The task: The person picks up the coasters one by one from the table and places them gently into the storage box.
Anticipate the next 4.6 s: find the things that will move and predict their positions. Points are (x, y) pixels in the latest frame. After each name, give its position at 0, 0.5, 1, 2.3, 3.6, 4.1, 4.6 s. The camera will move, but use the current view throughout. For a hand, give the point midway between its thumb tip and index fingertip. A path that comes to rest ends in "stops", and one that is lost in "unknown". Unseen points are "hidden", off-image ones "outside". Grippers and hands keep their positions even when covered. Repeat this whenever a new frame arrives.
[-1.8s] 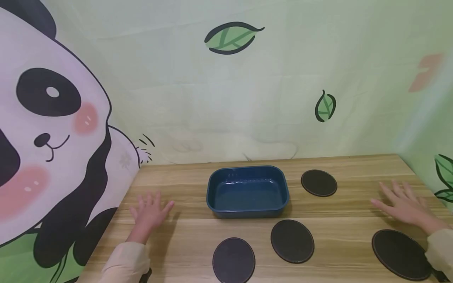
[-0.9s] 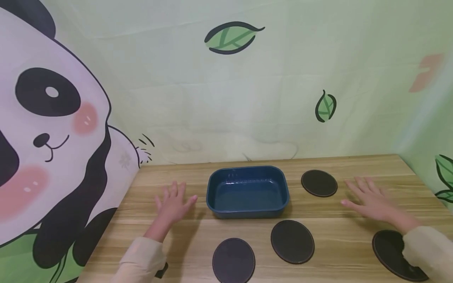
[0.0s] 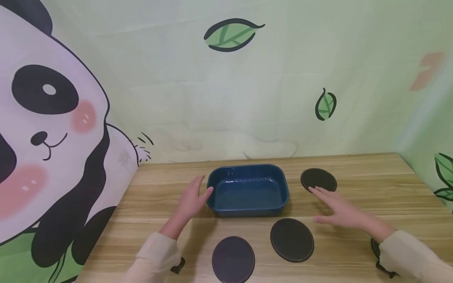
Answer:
round black coaster: (292, 240) (292, 240) (292, 240) (292, 242) (290, 243) (288, 243) (273, 226)
right hand: (301, 198) (291, 209) (287, 217) (290, 219) (289, 219) (286, 217) (276, 203)

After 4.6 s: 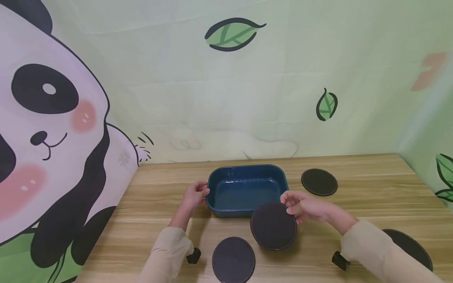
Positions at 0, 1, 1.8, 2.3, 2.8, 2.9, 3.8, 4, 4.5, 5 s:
round black coaster: (273, 226) (246, 187) (243, 190) (244, 193) stops
right hand: (277, 204) (256, 178) (251, 180) (254, 183) (253, 183) (252, 183) (239, 193) (237, 199) (233, 217) (231, 229)

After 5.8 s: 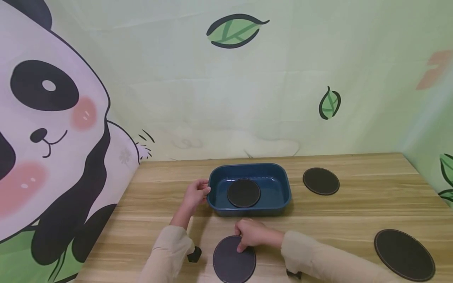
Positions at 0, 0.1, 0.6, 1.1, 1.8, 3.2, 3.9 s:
round black coaster: (234, 259) (234, 259) (234, 259) (234, 259) (231, 251) (240, 187) (243, 191)
right hand: (236, 236) (236, 236) (237, 236) (237, 231) (236, 222) (250, 176) (250, 180)

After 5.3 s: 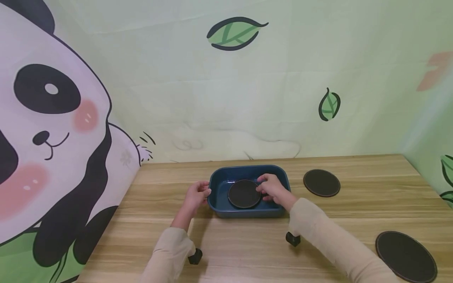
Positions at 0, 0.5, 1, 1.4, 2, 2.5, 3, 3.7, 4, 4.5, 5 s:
round black coaster: (321, 182) (321, 182) (321, 182) (321, 182) (322, 183) (321, 185) (320, 190) stops
right hand: (252, 181) (257, 171) (281, 162) (296, 164) (304, 169) (309, 171) (311, 177) (312, 181) (314, 183) stops

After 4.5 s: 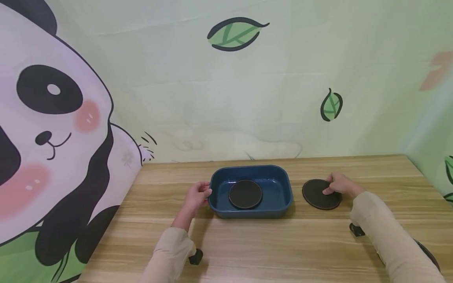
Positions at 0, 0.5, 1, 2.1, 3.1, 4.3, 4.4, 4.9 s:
round black coaster: (321, 194) (322, 194) (323, 194) (315, 175) (280, 172) (249, 183) (248, 184) (246, 189)
right hand: (315, 184) (317, 185) (320, 180) (316, 161) (285, 160) (257, 172) (256, 172) (253, 176)

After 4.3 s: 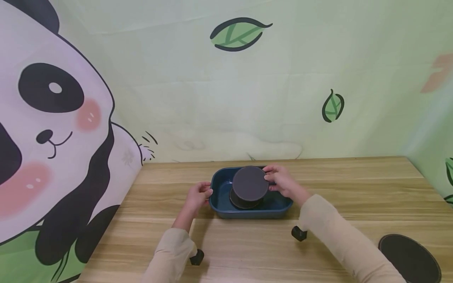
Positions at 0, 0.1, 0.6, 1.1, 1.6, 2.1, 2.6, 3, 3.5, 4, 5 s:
round black coaster: (251, 183) (249, 184) (247, 189) (247, 192) stops
right hand: (258, 172) (257, 173) (254, 177) (254, 179) (255, 180) (256, 180) (256, 178) (255, 179) (263, 183) (283, 182) (313, 178)

